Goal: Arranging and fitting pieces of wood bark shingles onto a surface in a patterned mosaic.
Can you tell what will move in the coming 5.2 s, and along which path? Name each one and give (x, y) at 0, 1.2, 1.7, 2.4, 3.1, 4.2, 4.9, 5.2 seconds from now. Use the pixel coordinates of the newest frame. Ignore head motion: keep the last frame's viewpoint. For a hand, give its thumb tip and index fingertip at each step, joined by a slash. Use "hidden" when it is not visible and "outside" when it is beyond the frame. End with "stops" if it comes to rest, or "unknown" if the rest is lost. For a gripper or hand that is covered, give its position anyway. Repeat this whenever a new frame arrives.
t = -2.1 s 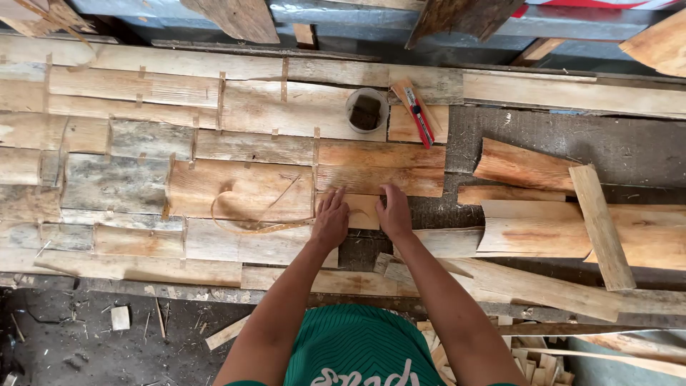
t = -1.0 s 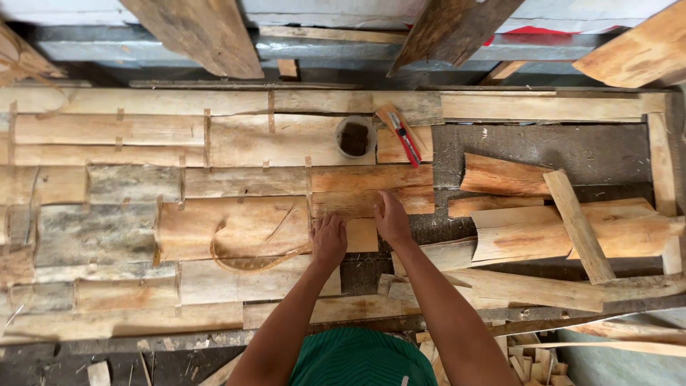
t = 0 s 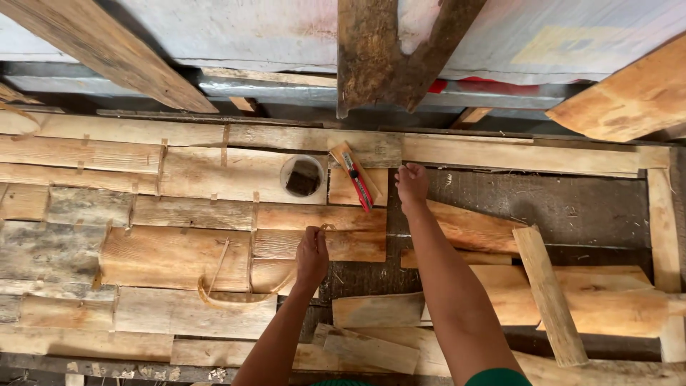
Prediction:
red utility knife: (358, 180) (358, 180) (358, 180) (358, 180) (358, 180) (343, 200) (349, 224) (354, 245)
short gray-stained veneer piece: (367, 147) (436, 233) (432, 259) (446, 255) stops
long pale veneer strip: (520, 157) (520, 157) (520, 157) (490, 160) stops
curled brown paper tape strip: (241, 300) (243, 306) (243, 305) (237, 310) (243, 312) (232, 307) (233, 310) (238, 316)
left hand: (321, 231)/(319, 234) (332, 243)/(331, 245) (333, 242)/(331, 244) (331, 233)/(329, 233) (331, 231)/(326, 232) (332, 230)/(328, 232) (298, 235)/(293, 222) (293, 236)/(282, 220)
right hand: (401, 167)/(406, 165) (480, 232)/(480, 229) (469, 221)/(478, 214) (416, 168)/(422, 167) (389, 185)/(391, 178) (358, 193)/(367, 182) (353, 230)/(360, 227) (375, 211)/(382, 209)

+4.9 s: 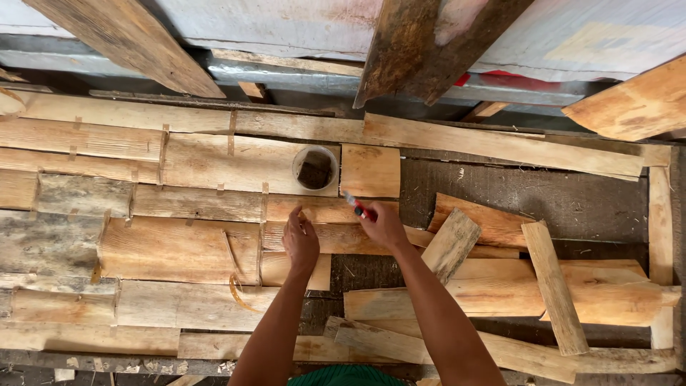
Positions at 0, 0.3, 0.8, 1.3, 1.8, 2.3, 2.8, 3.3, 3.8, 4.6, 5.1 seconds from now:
red utility knife: (362, 210) (369, 233) stops
square orange veneer piece: (370, 170) (370, 170) (389, 172) (389, 221) (380, 185) (374, 174) stops
curled brown paper tape strip: (240, 297) (245, 303) (255, 303) stops
left hand: (306, 221)/(300, 208) (301, 222)/(289, 205) (314, 212)/(284, 197) (369, 217)/(366, 213) (365, 197)/(365, 198) (357, 216)/(350, 198) (363, 221)/(351, 196) (364, 218)/(353, 193) (368, 216)/(355, 189) stops
right hand: (362, 217)/(369, 214) (385, 198)/(391, 195) (410, 184)/(412, 185) (399, 186)/(395, 186) (407, 195)/(411, 186) (398, 180)/(406, 169) (395, 174)/(402, 161) (395, 175)/(403, 163) (394, 174)/(403, 164) (372, 173)/(380, 148) (371, 171)/(378, 148)

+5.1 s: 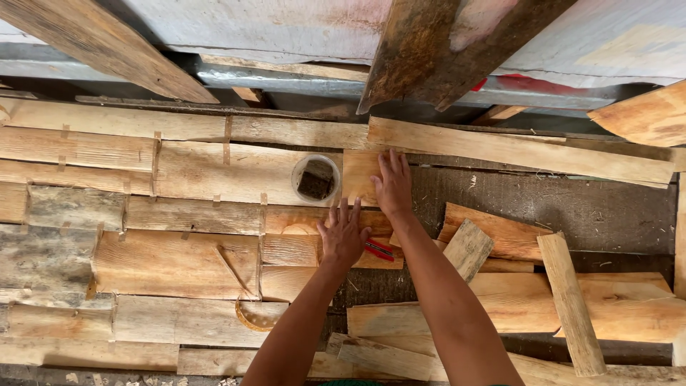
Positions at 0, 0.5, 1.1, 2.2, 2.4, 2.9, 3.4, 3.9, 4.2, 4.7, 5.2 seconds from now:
red utility knife: (373, 247) (373, 247) (373, 247) (373, 247) (373, 247) (373, 247) (371, 232) (417, 192) (411, 177) (407, 170) (406, 171)
left hand: (369, 227)/(358, 197) (367, 228)/(357, 198) (366, 227)/(358, 198) (374, 194)/(379, 158) (380, 188)/(385, 153) (370, 181)/(383, 152) (367, 183)/(388, 156) (370, 183)/(388, 155) stops
right hand: (373, 177)/(381, 154) (373, 179)/(382, 158) (374, 180)/(387, 159) (382, 182)/(390, 161) (382, 184)/(390, 161) (370, 221)/(374, 215) (372, 242)/(375, 231) (414, 205)/(418, 200) (410, 187)/(421, 164) (407, 186)/(417, 164) (403, 185)/(414, 161)

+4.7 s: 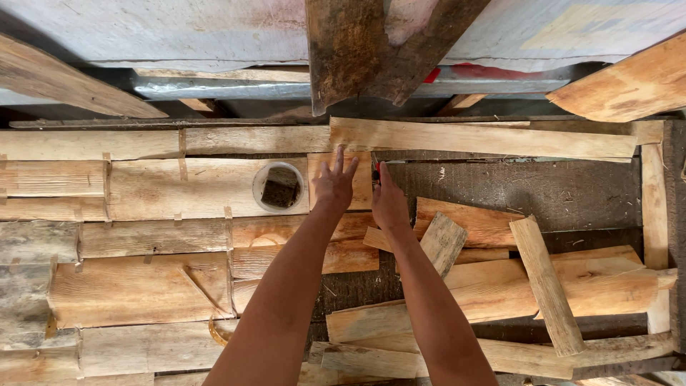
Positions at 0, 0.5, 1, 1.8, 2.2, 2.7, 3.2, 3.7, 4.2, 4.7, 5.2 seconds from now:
red utility knife: (376, 172) (374, 173) (379, 189) (376, 172) (379, 184) (378, 173) (379, 214) (378, 175) (378, 200) (402, 199) (405, 199)
right hand: (377, 188)/(385, 164) (373, 187)/(382, 162) (381, 200)/(388, 176) (376, 185)/(384, 160) (381, 195)/(387, 171) (378, 188)/(386, 165) (383, 226)/(389, 200) (378, 187)/(386, 163) (379, 215)/(386, 190) (402, 208)/(409, 200) (405, 207)/(412, 194)

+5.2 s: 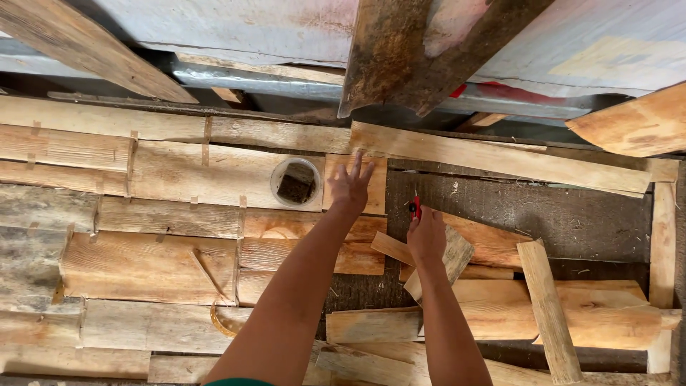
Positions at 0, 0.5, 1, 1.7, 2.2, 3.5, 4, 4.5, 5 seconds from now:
clear plastic cup with dark sponge: (296, 182) (296, 182) (296, 182) (296, 182) (296, 182) (296, 182) (297, 183) (244, 207) (227, 221)
curled brown paper tape strip: (225, 327) (225, 327) (225, 327) (225, 327) (225, 327) (225, 327) (216, 339) stops
left hand: (359, 192)/(372, 163) (357, 192)/(372, 162) (344, 192)/(365, 163) (357, 220)/(355, 191) (353, 217)/(355, 192) (344, 243)/(340, 240) (242, 243)/(242, 246) (299, 277)/(284, 268) (286, 279)/(284, 274)
right hand: (416, 218)/(423, 206) (368, 215)/(379, 195) (377, 213)/(378, 197) (369, 219)/(378, 200) (372, 219)/(380, 199) (361, 215)/(370, 198) (312, 191)/(318, 182) (265, 216)/(276, 202) (248, 228)/(259, 215)

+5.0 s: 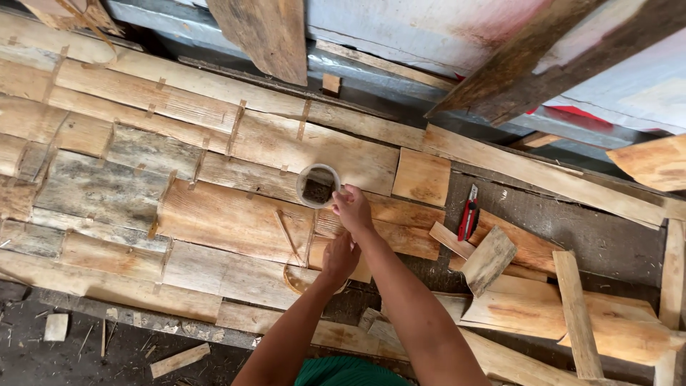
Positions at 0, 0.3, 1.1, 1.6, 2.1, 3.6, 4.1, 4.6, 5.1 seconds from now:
curled brown paper tape strip: (296, 285) (296, 285) (353, 215) (349, 195) (340, 178) (314, 216) (312, 229) stops
left hand: (358, 244)/(355, 240) (355, 239)/(353, 234) (349, 226)/(348, 229) (333, 211)/(346, 215) (328, 202)/(327, 209) (314, 244)/(314, 251) (309, 270)/(308, 276) stops
right hand: (336, 194)/(342, 186) (373, 219)/(377, 219) (357, 195)/(355, 199) (363, 179)/(353, 180) (366, 171)/(359, 173) (316, 185)/(340, 184) (319, 181)/(332, 187) (328, 175)/(337, 186) (331, 182)/(334, 176)

